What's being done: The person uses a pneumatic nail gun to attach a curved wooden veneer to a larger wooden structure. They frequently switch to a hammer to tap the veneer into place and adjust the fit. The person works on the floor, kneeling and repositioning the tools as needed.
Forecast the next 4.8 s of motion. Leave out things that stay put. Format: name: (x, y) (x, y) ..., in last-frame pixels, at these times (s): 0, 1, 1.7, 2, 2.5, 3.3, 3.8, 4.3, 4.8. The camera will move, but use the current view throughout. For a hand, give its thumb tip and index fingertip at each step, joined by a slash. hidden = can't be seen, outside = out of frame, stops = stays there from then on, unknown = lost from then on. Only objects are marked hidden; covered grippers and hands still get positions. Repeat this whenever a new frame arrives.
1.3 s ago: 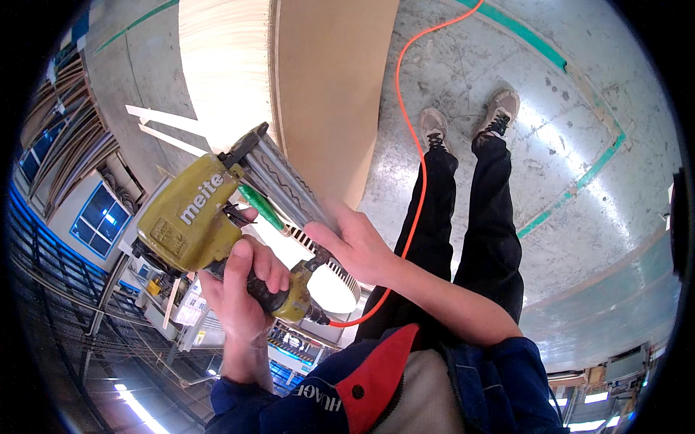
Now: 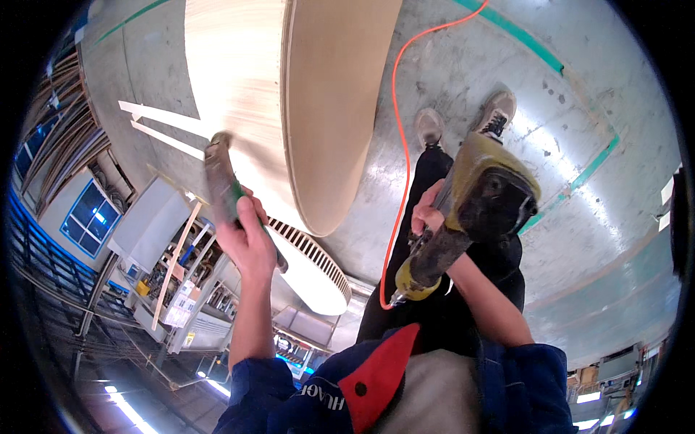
yellow pneumatic nail gun with orange hose: (469, 212) (479, 202) (501, 182) (516, 184) (538, 168) (589, 91) (544, 47) (550, 46) (539, 44)
green-handled claw hammer: (230, 193) (221, 146) (239, 225) (237, 202) (180, 42) outside outside hidden hidden
left hand: (245, 197)/(238, 182) (238, 139)/(243, 149) (248, 214)/(260, 227) (249, 189)/(260, 206) (214, 22)/(209, 63) outside outside/(206, 24) unknown
right hand: (417, 211)/(428, 206) (440, 202)/(448, 198) (450, 191)/(456, 183) (467, 188)/(471, 183) (490, 181)/(496, 173) (537, 98)/(536, 99) (510, 58)/(515, 69) (532, 60)/(533, 69) (521, 56)/(522, 66)

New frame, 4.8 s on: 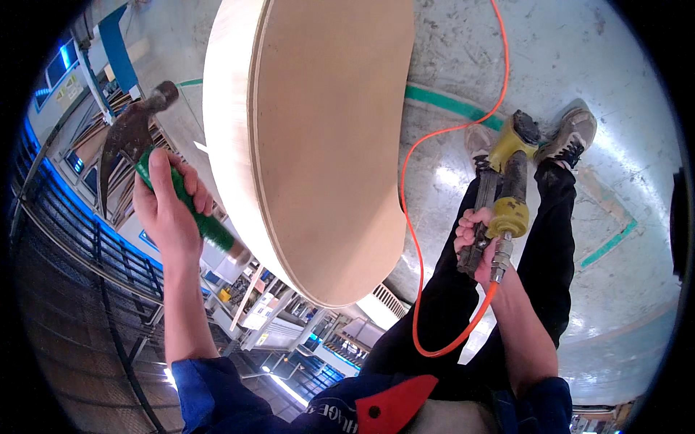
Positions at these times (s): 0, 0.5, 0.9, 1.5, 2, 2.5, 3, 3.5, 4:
yellow pneumatic nail gun with orange hose: (504, 184) (501, 185) (542, 171) hidden hidden hidden hidden hidden hidden
green-handled claw hammer: (154, 171) (190, 86) (197, 86) (213, 76) outside hidden hidden outside (196, 9)
left hand: (170, 149)/(187, 165) (212, 58)/(208, 87) (203, 61)/(212, 88) (216, 55)/(224, 73) outside unknown
right hand: (471, 214)/(475, 219) (470, 215)/(472, 217) (505, 205)/(504, 212) unknown

